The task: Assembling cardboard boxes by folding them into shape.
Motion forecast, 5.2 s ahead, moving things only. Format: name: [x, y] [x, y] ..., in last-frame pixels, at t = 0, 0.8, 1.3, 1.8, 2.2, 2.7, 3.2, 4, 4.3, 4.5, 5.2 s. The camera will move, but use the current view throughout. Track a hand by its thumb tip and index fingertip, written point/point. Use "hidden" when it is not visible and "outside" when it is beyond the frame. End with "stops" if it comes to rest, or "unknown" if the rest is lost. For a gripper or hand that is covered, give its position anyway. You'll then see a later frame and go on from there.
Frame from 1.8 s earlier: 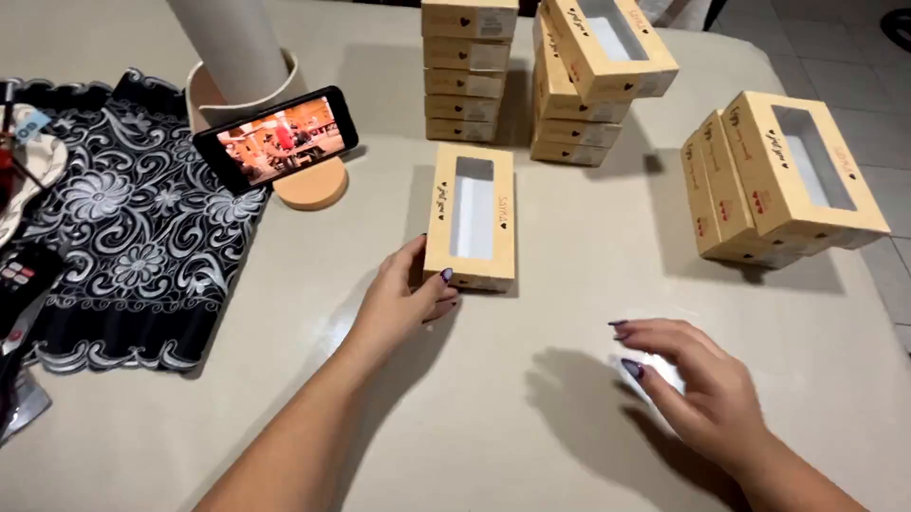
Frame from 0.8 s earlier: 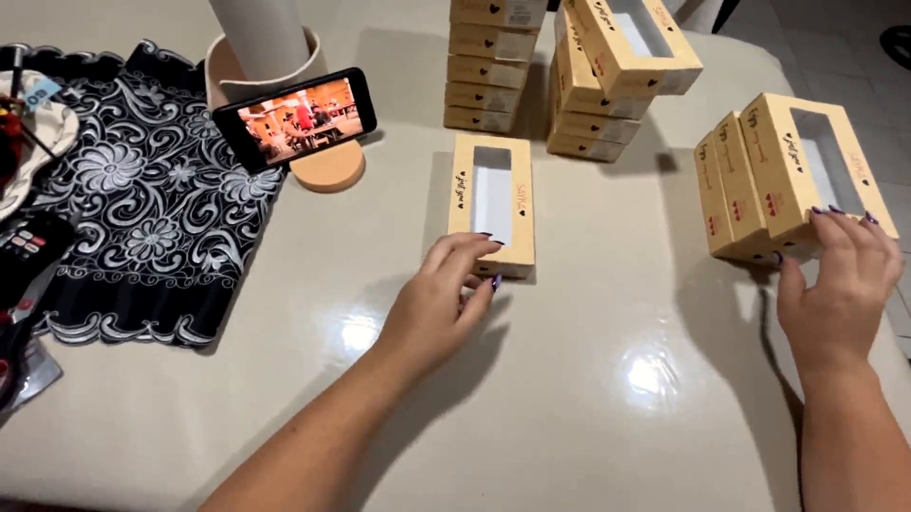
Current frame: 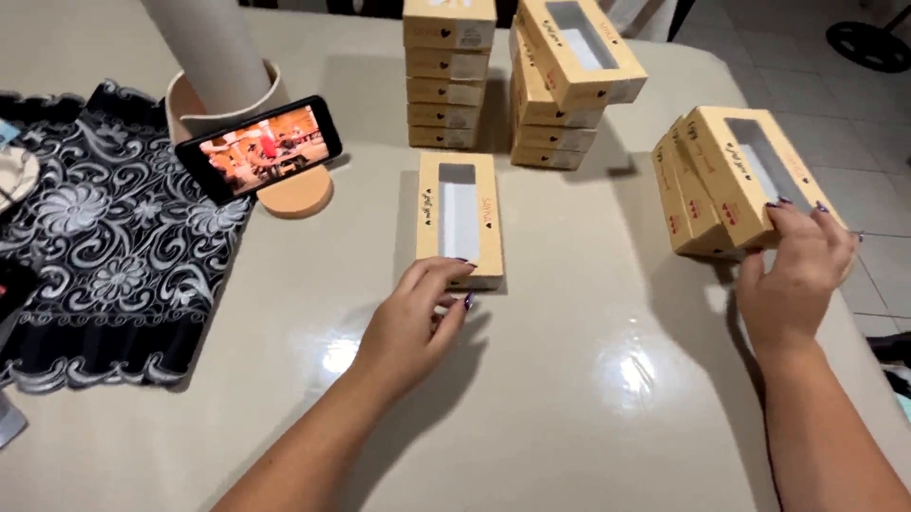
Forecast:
tan cardboard box with window: [762, 175] [564, 303] [553, 293] [589, 288] [605, 297] [594, 296] [595, 322] [599, 332] [598, 329] [595, 309] [581, 303]
left hand: [456, 304]/[472, 275] [461, 285]/[470, 271] [490, 318]/[474, 279] [482, 317]/[484, 263] [498, 341]/[492, 282] [471, 337]/[485, 271] [486, 371]/[519, 324] [500, 356]/[510, 344] [500, 357]/[493, 340] [446, 305]/[437, 268] [445, 286]/[425, 252]
right hand: [769, 255]/[773, 213] [650, 384]/[621, 388] [629, 335]/[615, 294] [662, 304]/[676, 241] [687, 295]/[694, 244] [687, 297]/[690, 251] [670, 284]/[643, 261] [681, 309]/[679, 263] [678, 298]/[667, 259] [671, 285]/[651, 261] [655, 291]/[632, 263]

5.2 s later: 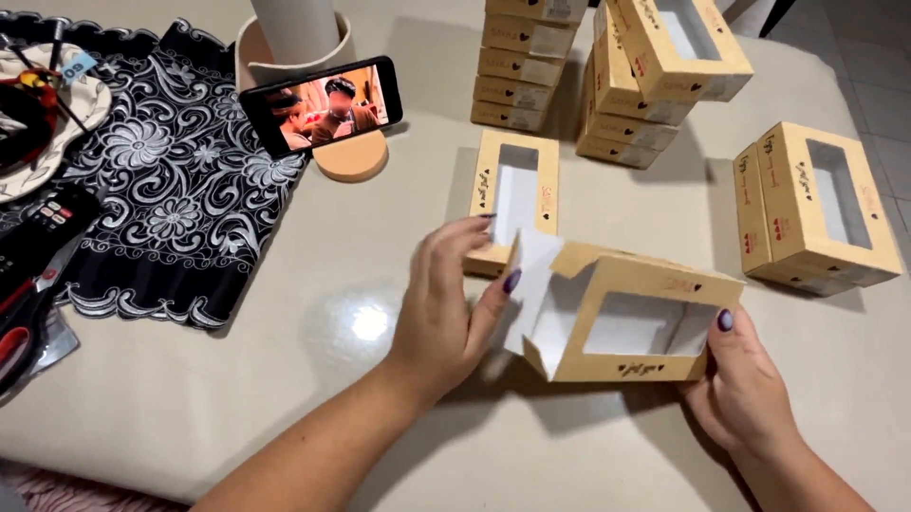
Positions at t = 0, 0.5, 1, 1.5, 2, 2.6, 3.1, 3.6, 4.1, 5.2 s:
tan cardboard box with window: [636, 316] [630, 354] [637, 352] [675, 317] [655, 341] [656, 325] [651, 324] [651, 324] [650, 296] [574, 364]
left hand: [502, 278]/[486, 239] [544, 327]/[530, 299] [537, 319]/[548, 301] [564, 361]/[560, 357] [572, 420]/[575, 387] [554, 421]/[563, 333] [559, 378]/[535, 363] [571, 399]/[538, 373] [575, 404]/[542, 350] [570, 362]/[574, 364]
right hand: [723, 315]/[698, 280] [713, 325]/[687, 292] [724, 326]/[697, 287] [767, 308]/[753, 271] [728, 315]/[698, 282] [735, 320]/[712, 285] [726, 319]/[703, 286] [725, 319]/[700, 284] [742, 329]/[749, 292] [686, 430]/[713, 391]

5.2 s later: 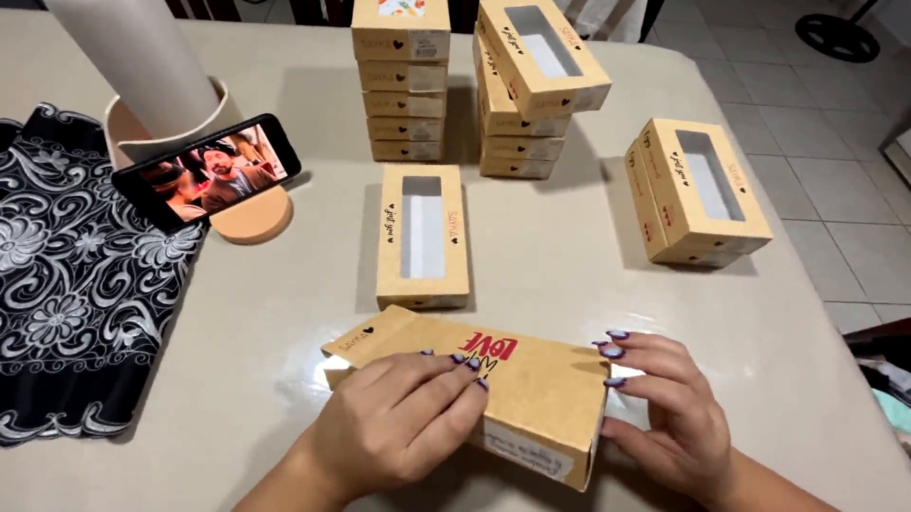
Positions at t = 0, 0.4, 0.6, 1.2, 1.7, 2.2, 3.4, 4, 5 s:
tan cardboard box with window: [484, 391] [477, 389] [476, 389] [463, 375] [493, 410] [481, 420] [466, 383] [477, 381] [476, 383]
left hand: [468, 395]/[476, 394] [467, 394]/[475, 395] [466, 390]/[474, 389] [455, 379]/[457, 353] [506, 489]/[502, 403] outside/[528, 373] [461, 440]/[523, 368] [491, 453]/[518, 358] [484, 444]/[521, 365]
right hand: [604, 429]/[619, 386] [588, 428]/[605, 404] [598, 419]/[620, 402] [625, 401]/[606, 394] [604, 440]/[604, 431] [608, 471]/[603, 417] [605, 430]/[581, 406] [600, 441]/[599, 424] [632, 355]/[608, 346]

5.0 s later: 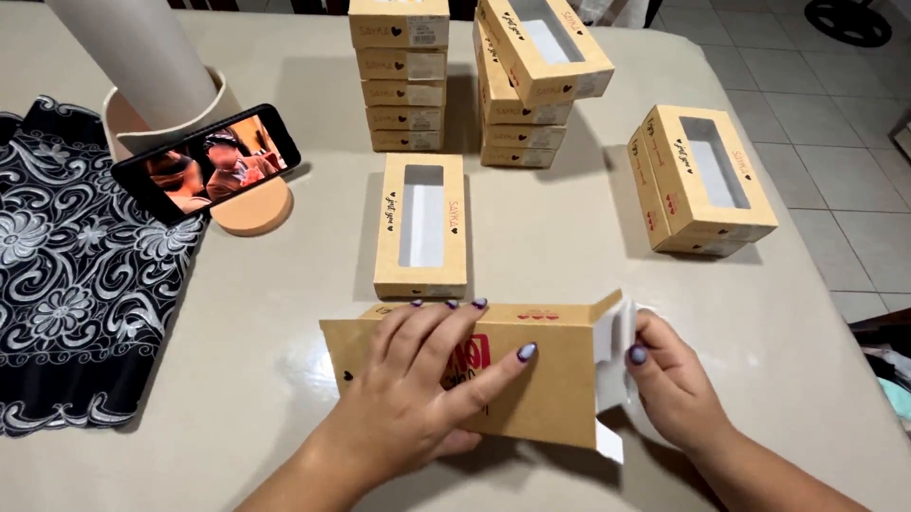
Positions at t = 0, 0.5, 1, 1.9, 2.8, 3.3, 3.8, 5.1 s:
tan cardboard box with window: [477, 374] [502, 347] [520, 315] [525, 319] [546, 251] stops
tan cardboard box with window: [421, 223] [421, 223] [421, 223] [421, 223] [414, 309] [420, 299] [600, 359] [561, 377]
left hand: [484, 435]/[521, 356] [483, 381]/[533, 362] [437, 359]/[421, 291] [475, 347]/[481, 325] [455, 339]/[406, 353] [447, 381]/[430, 284] [573, 478]/[563, 427] [465, 389]/[466, 362]
right hand: [634, 346]/[610, 337] [627, 330]/[612, 344] [645, 372]/[594, 320] [566, 399]/[544, 366] [630, 305]/[642, 272] [624, 325]/[628, 304] [583, 429]/[571, 367] [662, 394]/[651, 358]

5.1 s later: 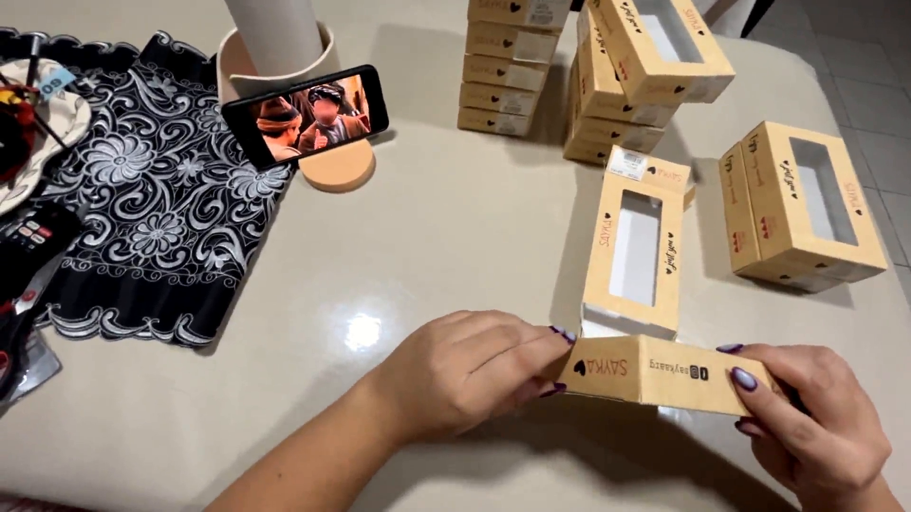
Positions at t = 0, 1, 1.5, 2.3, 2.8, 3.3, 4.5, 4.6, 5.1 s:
tan cardboard box with window: [662, 375] [649, 374] [638, 373] [627, 408] [610, 450] [646, 394] [656, 397] [662, 397] [650, 417]
left hand: [551, 371]/[558, 344] [545, 385]/[557, 337] [522, 373]/[542, 333] [538, 387]/[549, 331] [539, 384]/[507, 394] [545, 371]/[558, 304] [566, 424]/[571, 420] [569, 443]/[564, 419] [546, 359]/[565, 338]
right hand: [750, 415]/[742, 376] [733, 406]/[722, 376] [716, 413]/[705, 378] [728, 436]/[703, 387] [723, 468]/[682, 419] [756, 422]/[737, 372] [753, 381]/[718, 353] [757, 378]/[723, 353] [737, 385]/[699, 360]

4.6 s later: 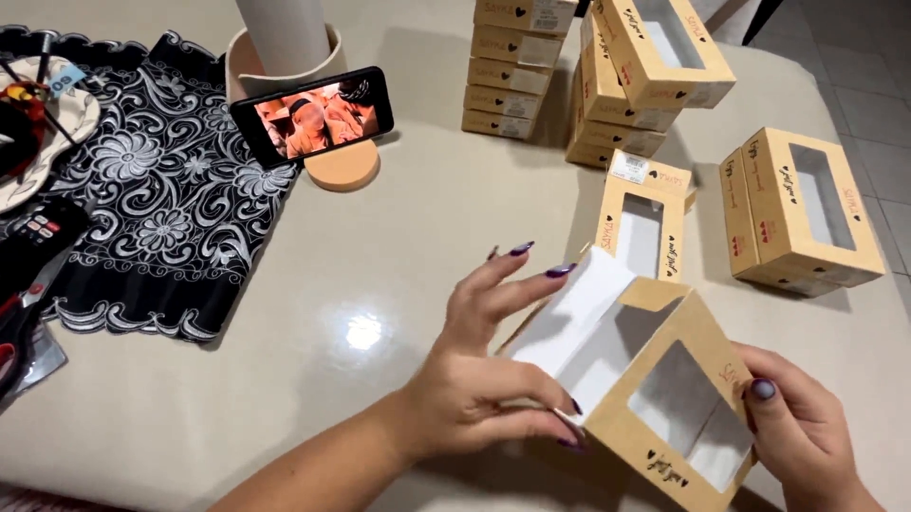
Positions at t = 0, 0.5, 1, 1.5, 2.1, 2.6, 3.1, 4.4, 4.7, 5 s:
tan cardboard box with window: [662, 395] [650, 414] [636, 441] [638, 380] [612, 363] [593, 342] [593, 342] [603, 360] [608, 373] [601, 353]
left hand: [571, 437]/[566, 414] [548, 355]/[567, 335] [560, 363]/[565, 328] [508, 330]/[531, 325] [562, 370]/[597, 354] [541, 344]/[569, 327] [544, 345]/[571, 328] [548, 369]/[573, 336] [554, 366]/[583, 351] [541, 364]/[571, 342]
right hand: [756, 379]/[722, 355] [736, 385]/[699, 361] [700, 410]/[668, 385] [734, 393]/[708, 334] [703, 432]/[713, 377] [697, 420]/[738, 388] [692, 413]/[738, 384] [686, 444]/[684, 420] [698, 431]/[708, 423] [733, 406]/[747, 386]

